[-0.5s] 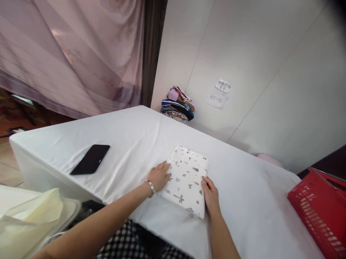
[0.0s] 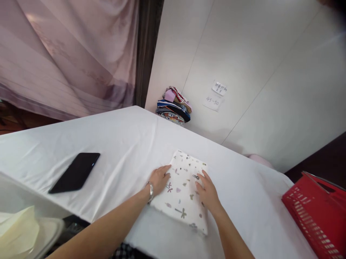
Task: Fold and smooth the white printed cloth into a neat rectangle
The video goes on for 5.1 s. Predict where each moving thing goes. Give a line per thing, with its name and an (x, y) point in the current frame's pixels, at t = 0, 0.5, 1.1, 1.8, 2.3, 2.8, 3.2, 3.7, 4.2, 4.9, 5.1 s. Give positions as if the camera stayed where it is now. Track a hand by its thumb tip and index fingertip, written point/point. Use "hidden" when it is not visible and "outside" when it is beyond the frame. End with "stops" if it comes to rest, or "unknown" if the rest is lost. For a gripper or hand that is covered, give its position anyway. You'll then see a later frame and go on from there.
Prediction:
left hand: (168, 174)/(171, 166) (168, 175)/(172, 167) (167, 176)/(173, 167) (167, 176)/(173, 167) (168, 176)/(173, 167) (168, 174)/(172, 167) (167, 173)/(172, 166) (162, 188)/(165, 177) (166, 195)/(171, 188) (177, 160)/(174, 158) (177, 159)/(174, 158)
right hand: (197, 184)/(196, 174) (180, 155)/(179, 152) (179, 153)/(177, 152) (174, 160)/(176, 154) (177, 162)/(178, 155) (200, 184)/(201, 177) (192, 199)/(193, 188) (193, 220)/(190, 205) (194, 234)/(192, 213) (205, 185)/(209, 178) (205, 186)/(208, 178)

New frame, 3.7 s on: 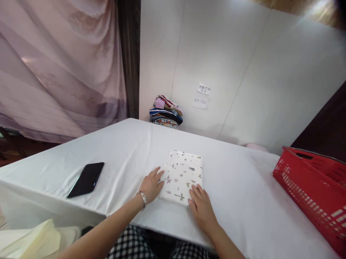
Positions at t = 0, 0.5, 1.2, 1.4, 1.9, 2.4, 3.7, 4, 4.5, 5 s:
left hand: (162, 181)/(163, 172) (165, 185)/(170, 180) (173, 158)/(170, 157) (173, 157)/(171, 156) (173, 155)/(170, 156) (176, 157)/(175, 151) (166, 180)/(169, 174) (159, 189)/(155, 189) (157, 187)/(153, 190) (176, 183)/(176, 173)
right hand: (191, 201)/(188, 191) (193, 212)/(189, 196) (199, 173)/(203, 167) (199, 174)/(202, 168) (199, 173)/(201, 167) (199, 173)/(201, 167) (187, 209)/(183, 195) (187, 209)/(183, 195) (187, 210)/(182, 195) (183, 201)/(180, 190)

